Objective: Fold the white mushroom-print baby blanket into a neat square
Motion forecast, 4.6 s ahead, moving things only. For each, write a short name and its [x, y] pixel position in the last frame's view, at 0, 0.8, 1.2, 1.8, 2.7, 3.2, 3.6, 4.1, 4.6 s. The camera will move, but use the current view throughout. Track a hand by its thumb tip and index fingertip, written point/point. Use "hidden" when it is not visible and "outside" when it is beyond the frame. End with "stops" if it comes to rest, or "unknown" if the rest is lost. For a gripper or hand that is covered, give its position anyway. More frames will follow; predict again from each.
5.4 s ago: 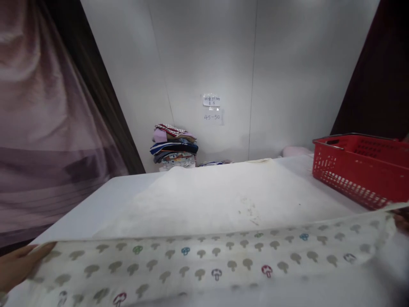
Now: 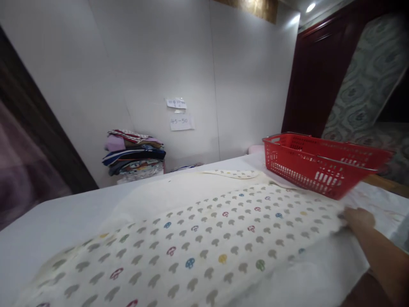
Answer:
white mushroom-print baby blanket: hidden [211, 225] [202, 221] [197, 227] [198, 223] [188, 224] [195, 225] [185, 224] [179, 228]

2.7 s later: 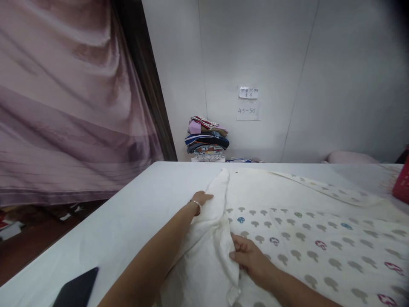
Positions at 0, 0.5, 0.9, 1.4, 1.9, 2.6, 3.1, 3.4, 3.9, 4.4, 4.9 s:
white mushroom-print baby blanket: [281, 229] [281, 229] [279, 230] [266, 223] [260, 224] [213, 240] [207, 226] [202, 223] [209, 220] [211, 222] [223, 221]
left hand: [213, 197]/[209, 198] [201, 179]/[197, 187] [204, 204]/[197, 208] [164, 176]/[158, 173] [159, 193]/[157, 194] [125, 298]/[153, 263] [111, 278]/[102, 286] [99, 272]/[100, 271] [97, 282]/[105, 274] [113, 261]/[118, 252] [174, 207]/[172, 193]
right hand: [231, 257]/[222, 243] [231, 259]/[222, 245] [231, 259]/[222, 246] [230, 256]/[221, 245] [230, 261]/[222, 246] [184, 168]/[187, 164] [185, 177]/[188, 174] [179, 169]/[181, 166] [177, 189]/[176, 186] [191, 184]/[189, 184] [191, 192]/[188, 192]

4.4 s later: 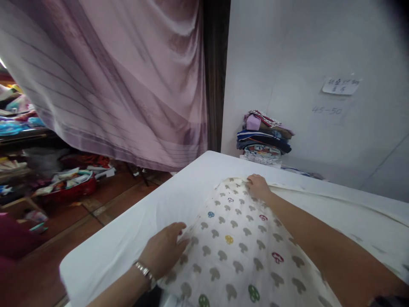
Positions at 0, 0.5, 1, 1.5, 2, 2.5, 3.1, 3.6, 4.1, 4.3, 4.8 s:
white mushroom-print baby blanket: [284, 243] [305, 251] [304, 254] [305, 253] [304, 253] [305, 254] [301, 251] [280, 248] [280, 244] [299, 248] [344, 277]
left hand: [186, 239]/[187, 229] [235, 205]/[234, 188] [233, 199]/[234, 190] [232, 187]/[234, 185] [240, 187]/[236, 184] [240, 176]/[234, 182] [221, 203]/[217, 201] [216, 202]/[209, 205] [202, 217]/[197, 215] [202, 215]/[196, 214] [203, 211]/[195, 211]
right hand: [250, 183]/[247, 183] [256, 195]/[251, 193] [249, 192]/[243, 187] [241, 191]/[237, 184] [242, 183]/[241, 184] [244, 177]/[244, 183] [243, 162]/[243, 164] [231, 173]/[234, 168] [225, 187]/[226, 173] [228, 199]/[227, 186] [378, 253]/[363, 245]

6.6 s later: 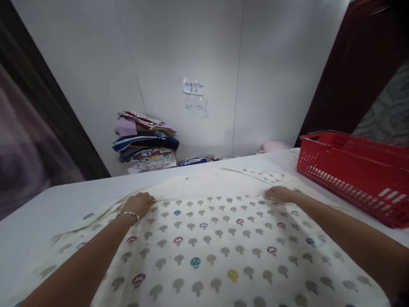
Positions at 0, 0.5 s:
right hand: [267, 195]/[266, 197] [273, 186]/[274, 186]

